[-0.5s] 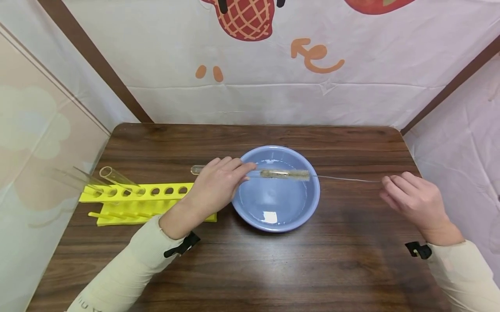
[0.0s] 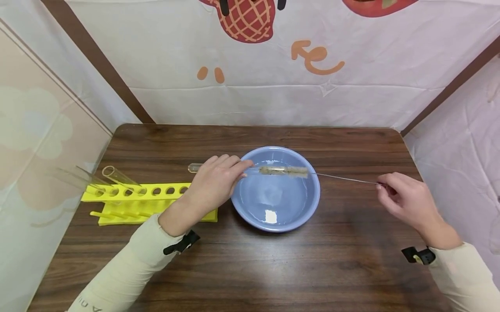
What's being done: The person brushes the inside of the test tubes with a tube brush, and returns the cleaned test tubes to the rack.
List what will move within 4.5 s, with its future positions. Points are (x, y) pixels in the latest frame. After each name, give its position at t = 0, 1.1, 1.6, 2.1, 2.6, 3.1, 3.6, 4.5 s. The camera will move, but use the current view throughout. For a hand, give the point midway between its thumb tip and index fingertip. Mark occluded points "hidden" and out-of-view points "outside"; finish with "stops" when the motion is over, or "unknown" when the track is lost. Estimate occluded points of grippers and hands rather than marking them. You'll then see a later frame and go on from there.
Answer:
wire-handled tube brush: (305, 172) (311, 177) (313, 176) (314, 176) (303, 176) (289, 173) (270, 175) (265, 178)
clear glass test tube: (237, 170) (234, 170) (233, 171) (233, 173) (237, 172) (239, 170) (254, 174) (259, 177)
left hand: (239, 170) (237, 171) (237, 172) (237, 172) (239, 172) (242, 170) (257, 176) (261, 178)
right hand: (369, 185) (376, 186) (379, 181) (384, 175) (370, 177) (349, 177) (326, 180) (319, 191)

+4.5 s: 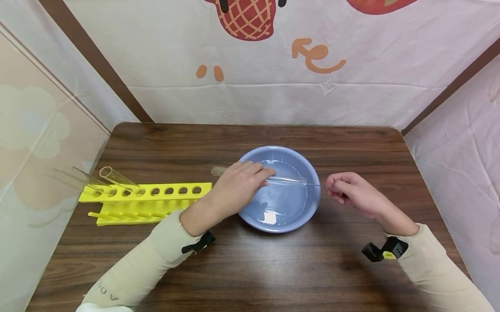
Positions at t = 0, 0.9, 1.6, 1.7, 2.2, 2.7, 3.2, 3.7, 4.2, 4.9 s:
wire-handled tube brush: (266, 178) (267, 177) (276, 177) (278, 176) (288, 177) (293, 176) (300, 176) (304, 177) (306, 178) (313, 178)
clear glass test tube: (259, 177) (257, 176) (250, 174) (249, 174) (247, 174) (244, 173) (240, 173) (237, 174) stops
left hand: (261, 178) (258, 178) (252, 176) (251, 176) (248, 174) (245, 173) (241, 174) stops
right hand: (320, 191) (323, 188) (339, 185) (342, 184) (353, 183) (361, 181) (367, 182) (371, 183) (372, 185) (379, 181)

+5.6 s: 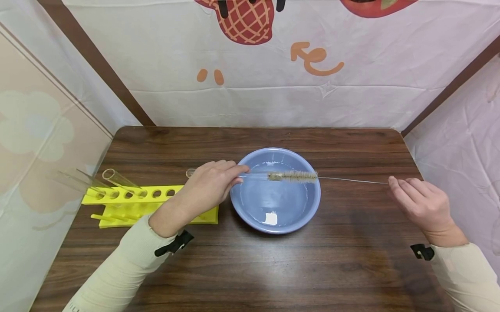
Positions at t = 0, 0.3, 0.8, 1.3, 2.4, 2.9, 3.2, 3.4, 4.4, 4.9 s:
wire-handled tube brush: (315, 178) (315, 178) (317, 177) (315, 176) (286, 176) (268, 177) (260, 177) stops
clear glass test tube: (234, 175) (234, 175) (234, 176) (234, 175) (238, 174) (244, 176) stops
left hand: (237, 176) (236, 176) (236, 176) (236, 175) (240, 175) (246, 177) stops
right hand: (382, 179) (385, 178) (387, 178) (383, 176) (347, 178) (328, 179) (315, 180) (309, 181) (307, 188) (311, 183)

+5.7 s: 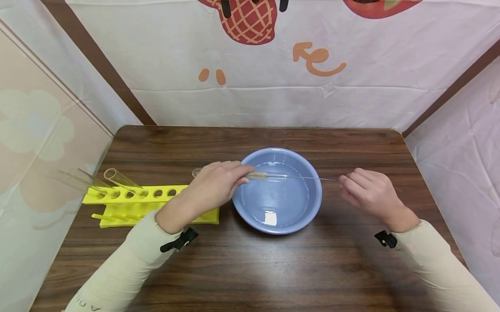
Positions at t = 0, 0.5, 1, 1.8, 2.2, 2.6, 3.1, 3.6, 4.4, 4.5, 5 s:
wire-handled tube brush: (270, 175) (280, 175) (284, 175) (297, 176) (302, 177) (306, 179) (311, 185) (313, 182) (313, 186) stops
clear glass test tube: (240, 175) (238, 174) (236, 174) (230, 173) (229, 173) (229, 174) (229, 176) (228, 178) (222, 173) (216, 170) (174, 161)
left hand: (242, 176) (240, 175) (238, 175) (232, 174) (230, 174) (231, 176) (230, 178) (229, 178) (221, 171) (217, 169) (170, 164)
right hand: (332, 180) (344, 178) (350, 180) (364, 178) (363, 184) (367, 190) (376, 200) (369, 186) (368, 193) stops

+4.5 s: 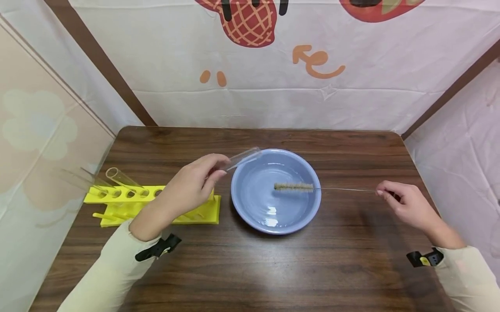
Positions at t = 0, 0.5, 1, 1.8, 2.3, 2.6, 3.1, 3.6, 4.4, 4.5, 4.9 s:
clear glass test tube: (216, 170) (175, 160) (113, 175) (80, 181) (92, 181) (92, 180) (107, 182) (113, 186) stops
left hand: (217, 168) (171, 163) (104, 163) (76, 175) (88, 179) (89, 177) (100, 176) (105, 184) (101, 197) (92, 196) (90, 188)

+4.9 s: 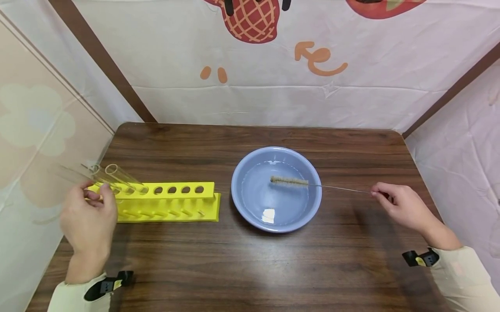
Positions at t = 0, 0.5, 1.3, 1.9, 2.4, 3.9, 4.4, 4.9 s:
wire-handled tube brush: (308, 184) (307, 184) (308, 183) (309, 183) (306, 184) (302, 186) (306, 177) (309, 174)
clear glass test tube: (86, 182) (83, 182) (54, 179) (40, 181) (128, 176) (198, 182) (201, 178) (211, 173)
left hand: (88, 184) (89, 182) (44, 169) (19, 170) (118, 175) (203, 176) (207, 173) (217, 169)
right hand: (360, 196) (360, 197) (361, 197) (361, 199) (360, 199) (357, 201) (368, 194) (374, 195)

